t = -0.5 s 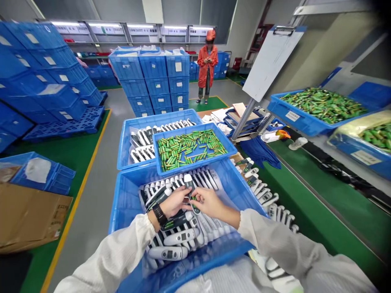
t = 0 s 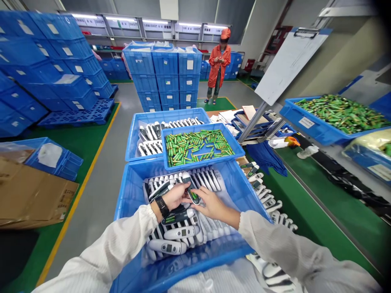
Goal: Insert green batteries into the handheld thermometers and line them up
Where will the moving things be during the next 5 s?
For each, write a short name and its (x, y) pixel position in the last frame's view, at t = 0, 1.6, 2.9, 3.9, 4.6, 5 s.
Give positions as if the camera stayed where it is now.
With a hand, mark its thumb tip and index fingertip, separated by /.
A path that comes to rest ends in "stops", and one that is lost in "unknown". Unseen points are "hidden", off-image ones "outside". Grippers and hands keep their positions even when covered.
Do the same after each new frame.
bunch of white thermometers: (283, 221) (283, 221) (283, 221) (283, 221) (334, 273) outside
right hand: (193, 206)/(191, 192) (194, 209)/(192, 193) (265, 264)/(256, 254) outside (307, 268)/(331, 281) (324, 292)/outside

